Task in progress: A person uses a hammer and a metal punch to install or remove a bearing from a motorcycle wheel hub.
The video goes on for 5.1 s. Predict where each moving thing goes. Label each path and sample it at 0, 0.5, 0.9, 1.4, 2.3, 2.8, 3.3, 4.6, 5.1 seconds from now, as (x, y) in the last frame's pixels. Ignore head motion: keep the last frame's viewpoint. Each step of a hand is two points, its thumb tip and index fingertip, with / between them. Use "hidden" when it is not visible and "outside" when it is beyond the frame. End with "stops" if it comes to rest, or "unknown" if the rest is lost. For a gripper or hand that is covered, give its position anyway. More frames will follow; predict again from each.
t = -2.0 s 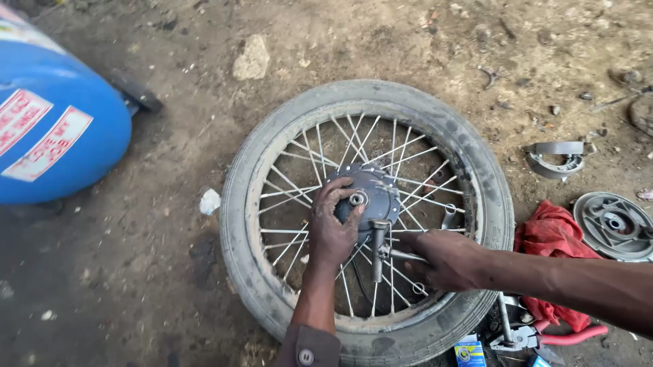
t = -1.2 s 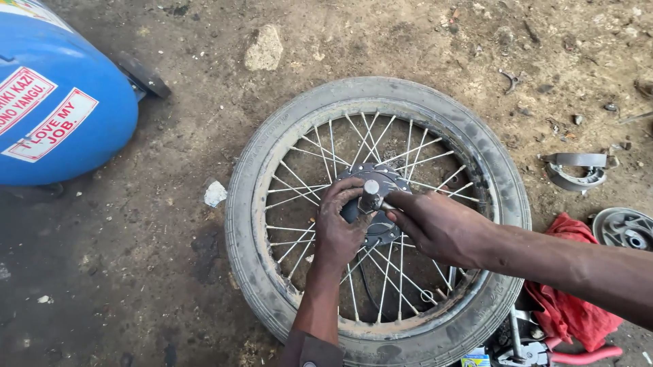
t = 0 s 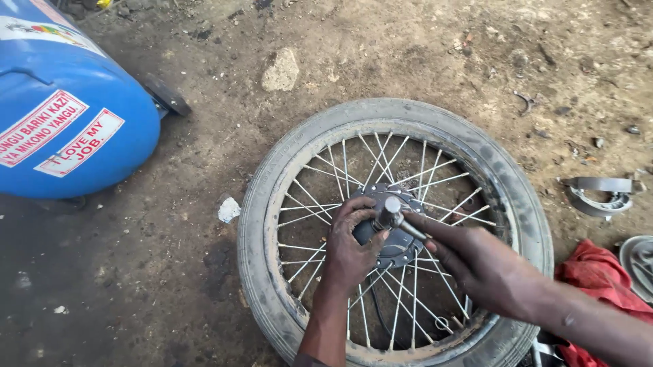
metal hammer: (407, 227) (405, 239) (411, 241) (418, 229) (419, 226) (408, 225) (410, 227) stops
right hand: (429, 247)/(401, 211) (431, 254)/(402, 218) (430, 264)/(406, 226) (432, 251)/(418, 227) (432, 245)/(418, 214) (424, 239)/(409, 214) (428, 244)/(417, 218) (423, 243)/(412, 222) (420, 246)/(407, 224)

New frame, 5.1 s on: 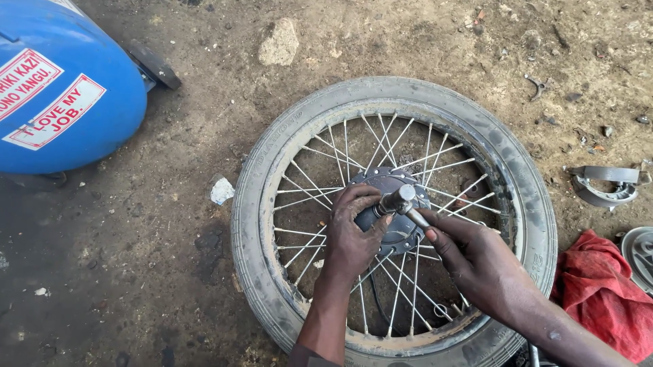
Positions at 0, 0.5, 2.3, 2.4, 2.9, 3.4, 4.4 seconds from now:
metal hammer: (416, 217) (417, 218) (420, 236) (433, 219) (427, 223) (416, 222) (423, 210)
right hand: (427, 233)/(413, 210) (429, 235)/(413, 211) (435, 250)/(417, 227) (449, 242)/(435, 218) (438, 240)/(419, 217) (426, 237)/(411, 213) (429, 232)/(430, 242)

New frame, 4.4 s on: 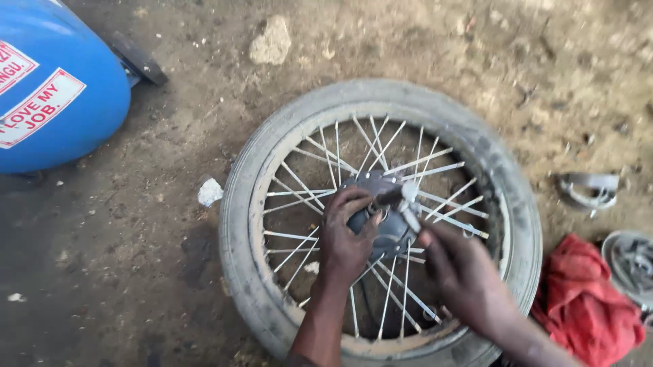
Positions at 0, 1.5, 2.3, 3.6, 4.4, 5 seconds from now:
metal hammer: (410, 219) (418, 223) (646, 180) (405, 230) (377, 248) (469, 219)
left hand: (373, 219)/(368, 207) (383, 221)/(377, 210) (324, 211)/(340, 178) (376, 222)/(340, 179) (328, 242)/(316, 184) (441, 279)/(425, 245)
right hand: (415, 242)/(416, 251) (427, 236)/(406, 236) outside (413, 245)/(398, 245) (390, 249)/(393, 254) (474, 229)/(479, 266)

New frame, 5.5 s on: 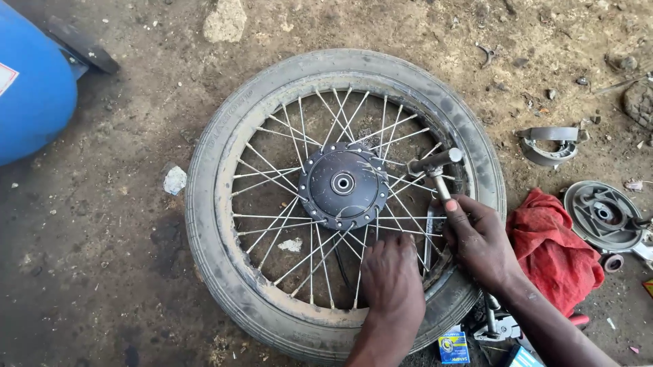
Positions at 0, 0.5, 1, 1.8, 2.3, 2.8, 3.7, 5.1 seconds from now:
metal hammer: (443, 190) (447, 189) (446, 188) (443, 188) (379, 200) (377, 201) (398, 199) (373, 192)
short metal punch: hidden hidden (356, 198) (345, 184) (335, 184) (335, 184) (342, 181) (350, 184)
left hand: (405, 265)/(406, 246) (404, 266)/(409, 240) (365, 198)/(367, 185) (356, 191)/(347, 177) (327, 205)/(323, 163) (280, 184)/(296, 152) (345, 191)/(341, 178) (300, 191)/(296, 158)
right hand: (447, 201)/(443, 225) (449, 202)/(447, 225) (448, 204)/(444, 224) (446, 201)/(444, 224) (390, 214)/(376, 196) (393, 209)/(402, 236) (409, 211)/(419, 246) (371, 213)/(380, 243)

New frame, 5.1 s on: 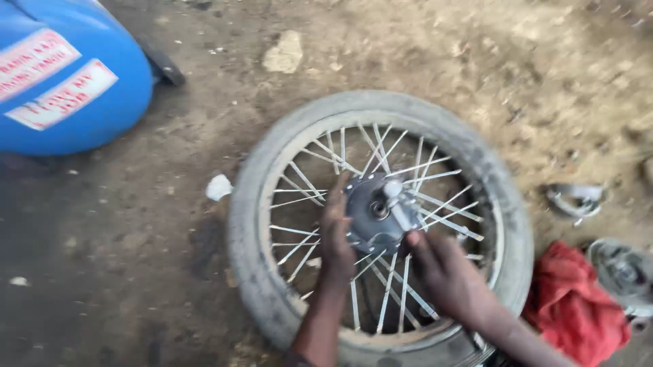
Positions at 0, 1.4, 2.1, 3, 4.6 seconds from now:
metal hammer: (401, 217) (399, 229) (416, 245) (429, 238) (394, 241)
short metal punch: (380, 208) (363, 212) hidden (375, 208) (360, 213)
left hand: (335, 209)/(330, 179) (374, 226)/(366, 203) (326, 207)/(339, 178) (370, 208)/(373, 195) (328, 202)/(329, 174)
right hand: (398, 236)/(404, 265) (407, 243)/(408, 266) (414, 250)/(428, 286) (437, 249)/(434, 286) (410, 252)/(422, 282)

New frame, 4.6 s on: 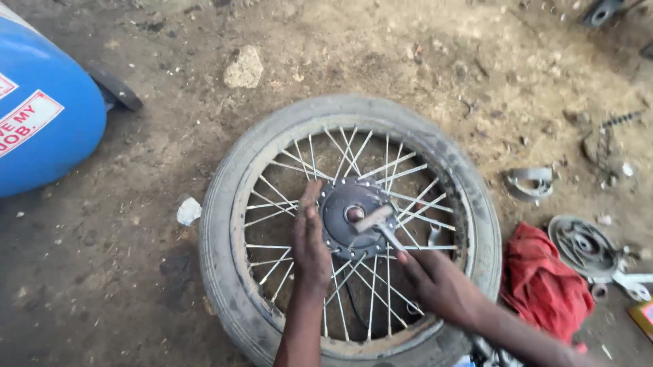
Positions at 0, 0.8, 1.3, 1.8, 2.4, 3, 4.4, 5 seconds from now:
metal hammer: (391, 239) (422, 232) (422, 226) (408, 218) (399, 217) (391, 217) (432, 225) (528, 253)
short metal punch: (355, 214) (359, 207) (357, 210) (358, 208) (359, 208) (359, 210) (364, 210) (393, 227)
left hand: (322, 205)/(321, 178) (365, 217)/(361, 202) (361, 217)/(361, 205) (364, 215)/(360, 199) (361, 225)/(347, 186) (367, 219)/(353, 193) (369, 214)/(363, 200) (402, 234)/(394, 213)
right hand: (407, 248)/(422, 276) (428, 244)/(434, 286) (427, 240)/(433, 279) (413, 233)/(425, 272) (409, 232)/(409, 243) (400, 234)/(384, 214) (441, 241)/(426, 225) (516, 254)/(518, 244)

